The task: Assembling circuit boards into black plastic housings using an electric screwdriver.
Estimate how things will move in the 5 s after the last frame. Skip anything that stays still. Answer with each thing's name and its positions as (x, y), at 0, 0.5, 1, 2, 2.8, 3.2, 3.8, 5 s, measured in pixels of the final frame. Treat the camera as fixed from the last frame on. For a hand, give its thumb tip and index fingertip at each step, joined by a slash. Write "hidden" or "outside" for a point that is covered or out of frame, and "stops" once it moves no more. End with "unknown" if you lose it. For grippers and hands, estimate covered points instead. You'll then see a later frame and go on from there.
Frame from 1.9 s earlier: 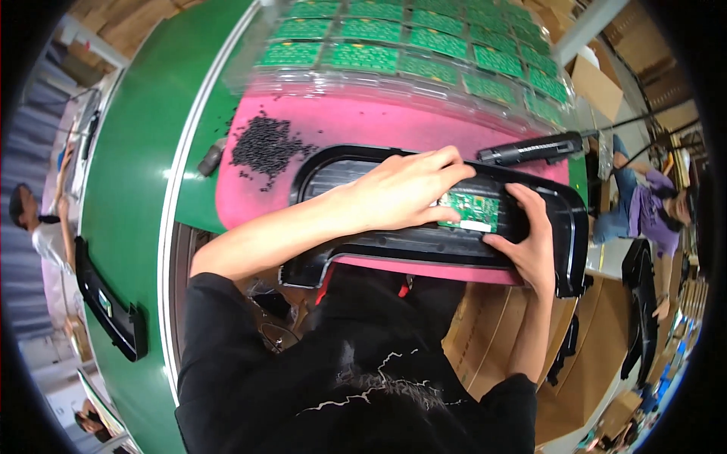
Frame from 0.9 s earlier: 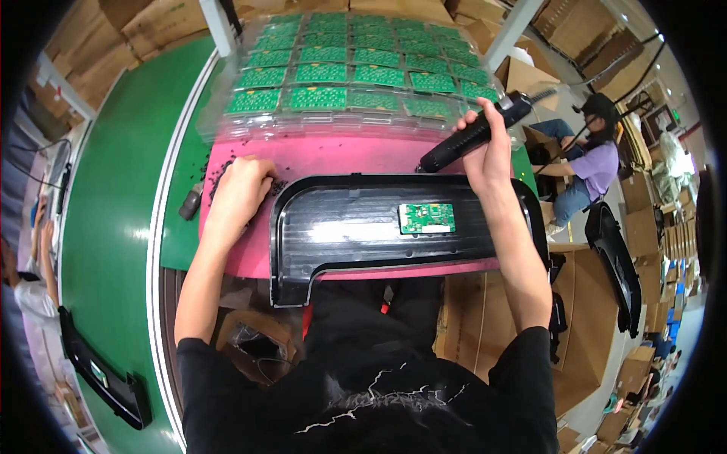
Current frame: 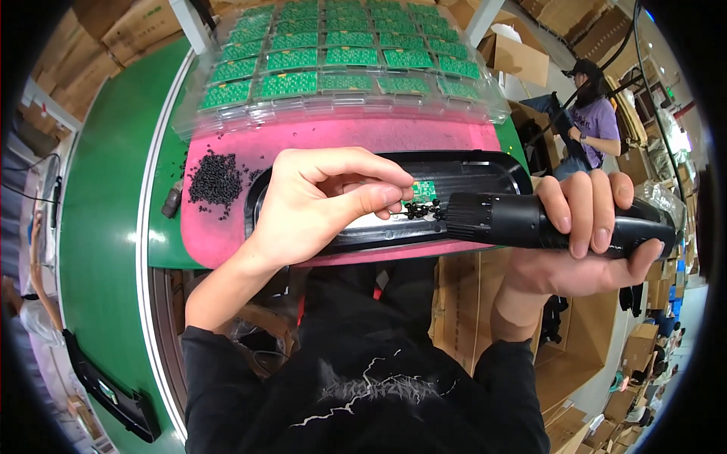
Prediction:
black electric screwdriver: (557, 224) (557, 224) (540, 227) (535, 179) (513, 151) (492, 139) (510, 182) (507, 181)
small bunch of black screws: (420, 210) (421, 205) (405, 206) (431, 180) (433, 177) (427, 170) (400, 189) (389, 180)
left hand: (392, 198)/(403, 179) (387, 206)/(402, 174) (378, 206)/(410, 177) (296, 198)/(301, 190) (380, 210)/(375, 201) (377, 217)/(368, 210) (387, 212)/(380, 201) (378, 175)/(378, 168)
right hand: (658, 250)/(628, 200) (659, 268)/(633, 211) (636, 273)/(596, 213) (598, 174)/(551, 143) (516, 127)/(497, 124) (476, 125)/(460, 123) (571, 176)/(516, 148) (571, 183)/(502, 139)

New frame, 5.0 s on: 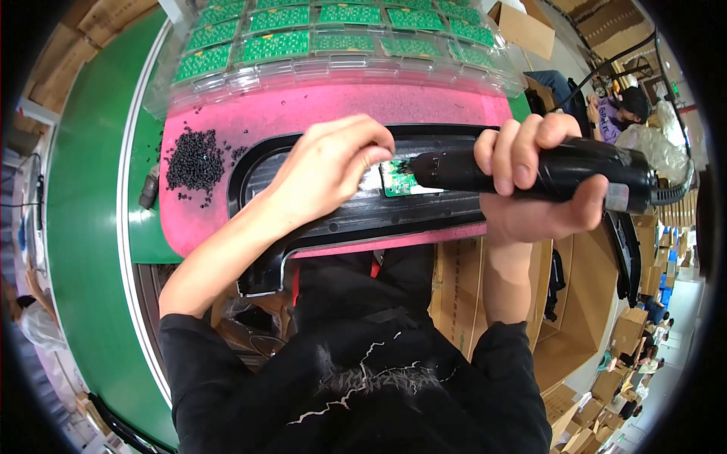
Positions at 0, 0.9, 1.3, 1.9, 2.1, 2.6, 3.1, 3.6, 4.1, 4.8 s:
black electric screwdriver: (534, 171) (468, 107) (524, 168) (525, 194) (530, 201) (514, 179) (482, 156) (518, 204) (540, 202) (555, 166)
small bunch of black screws: (403, 167) (388, 163) (392, 167) (396, 190) (401, 184) (399, 196) (383, 190) (395, 190) (406, 182) (469, 182)
left hand: (384, 152)/(384, 144) (375, 147)/(372, 139) (385, 174)/(383, 160) (385, 190)/(384, 183) (388, 187)/(388, 175) (387, 173)/(386, 167) (382, 132)/(364, 143) (382, 191)/(377, 180) (391, 188)/(388, 177) (371, 187)/(392, 157)
right hand: (617, 198)/(547, 130) (445, 103)/(421, 90) (609, 192)/(533, 126) (602, 236)/(532, 161) (609, 243)/(546, 169) (559, 189)/(489, 145) (437, 174)/(435, 147) (586, 266)/(508, 164) (621, 265)/(561, 173) (581, 163)/(536, 135)

